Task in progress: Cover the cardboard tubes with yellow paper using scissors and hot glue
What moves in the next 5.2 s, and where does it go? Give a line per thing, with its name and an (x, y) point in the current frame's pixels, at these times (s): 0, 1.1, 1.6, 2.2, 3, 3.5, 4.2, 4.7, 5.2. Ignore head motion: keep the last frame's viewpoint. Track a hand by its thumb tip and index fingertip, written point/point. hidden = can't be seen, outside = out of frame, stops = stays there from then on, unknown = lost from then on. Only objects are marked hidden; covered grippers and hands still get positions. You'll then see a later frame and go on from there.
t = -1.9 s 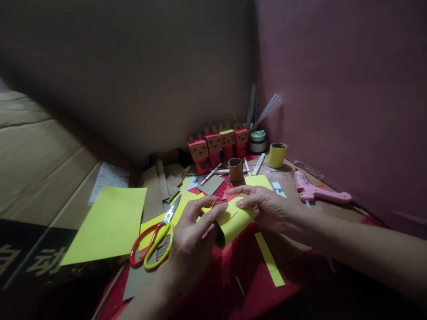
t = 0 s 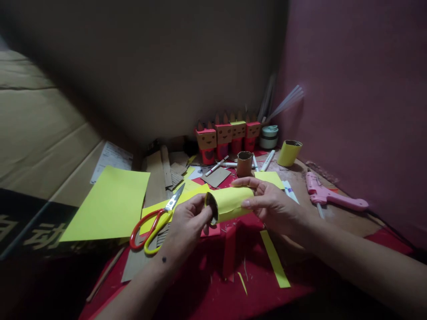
yellow paper-covered cardboard tube: (230, 204) (236, 200) (227, 210) (230, 213) (236, 208) (239, 204) (238, 207) stops
scissors with red and yellow handles: (162, 218) (162, 218) (162, 218) (162, 218) (167, 217) (161, 225) (196, 241) (195, 241) (192, 242)
left hand: (218, 206)/(223, 203) (214, 201)/(212, 200) (220, 204)/(221, 208) (219, 205)/(218, 202) (161, 225)/(162, 220) (174, 231)/(175, 218) (190, 248)/(199, 219) (185, 253)/(199, 221) (186, 246)/(193, 219)
right hand: (242, 207)/(237, 184) (227, 227)/(225, 193) (233, 227)/(221, 193) (232, 235)/(220, 200) (233, 240)/(227, 201) (235, 229)/(232, 194) (236, 229)/(231, 196) (234, 233)/(228, 195) (237, 236)/(229, 201)

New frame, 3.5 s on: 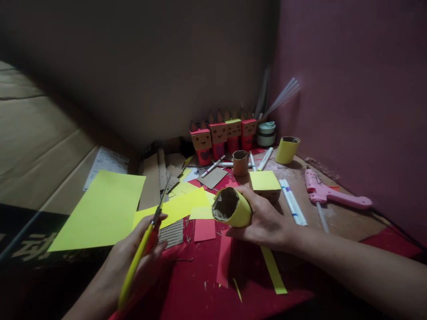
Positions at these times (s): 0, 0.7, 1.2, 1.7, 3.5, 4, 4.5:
yellow paper-covered cardboard tube: (232, 207) (231, 210) (232, 211) (233, 212) (233, 214) stops
scissors with red and yellow handles: (151, 232) (189, 247) (187, 247) (184, 249) hidden hidden (185, 245)
left hand: (165, 238)/(168, 223) (183, 254)/(193, 223) (177, 260)/(192, 226) (178, 253)/(187, 223) unknown
right hand: (228, 234)/(225, 198) (229, 234)/(224, 199) (227, 239)/(221, 198) (229, 242)/(221, 204) (234, 238)/(224, 199) (243, 230)/(221, 202) (241, 237)/(220, 202)

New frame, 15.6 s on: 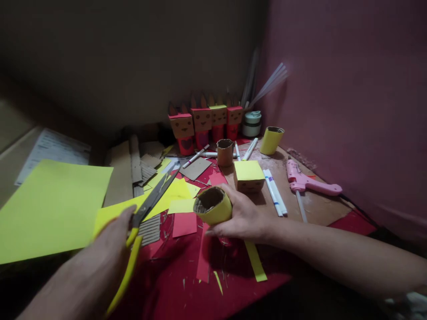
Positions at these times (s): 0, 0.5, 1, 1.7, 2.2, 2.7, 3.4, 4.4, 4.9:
yellow paper-covered cardboard tube: (213, 205) (215, 209) (211, 206) (204, 234) (209, 221) (211, 215) (213, 217) (209, 221) (207, 223)
scissors with red and yellow handles: hidden (137, 191) (155, 202) (154, 208) (143, 206) (151, 209) (164, 210) (167, 215) hidden
right hand: (206, 238)/(207, 203) (216, 215)/(209, 178) (220, 195)/(208, 188) (212, 267)/(195, 221) (219, 238)/(198, 215) (211, 242)/(201, 203) (207, 253)/(199, 213) (211, 252)/(195, 215) (215, 251)/(195, 216)

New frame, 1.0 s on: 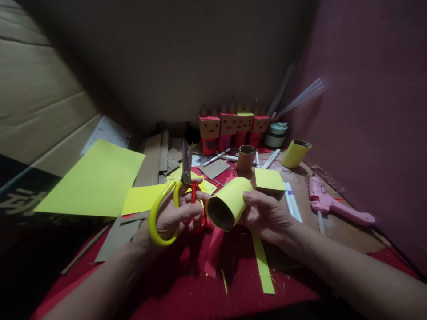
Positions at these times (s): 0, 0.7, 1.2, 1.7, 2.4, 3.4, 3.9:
yellow paper-covered cardboard tube: (230, 204) (220, 228) (228, 217) (228, 212) (230, 214) (227, 217) (225, 218)
scissors with red and yellow handles: (181, 188) (180, 194) (170, 190) (177, 195) (187, 198) (190, 203) hidden
left hand: (206, 206)/(205, 181) (201, 208)/(201, 201) (187, 199)/(191, 189) (201, 216)/(197, 187) (206, 220)/(209, 204) (213, 229)/(212, 232) unknown
right hand: (241, 194)/(229, 186) (224, 260)/(211, 215) (236, 233)/(217, 210) (226, 237)/(219, 200) (222, 246)/(217, 208) (226, 245)/(213, 208) (230, 246)/(214, 209)

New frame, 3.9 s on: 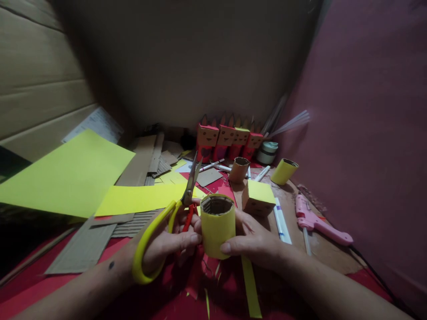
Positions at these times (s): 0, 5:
yellow paper-covered cardboard tube: (218, 226) (225, 212)
right hand: (221, 257)/(206, 216) (221, 239)/(216, 207)

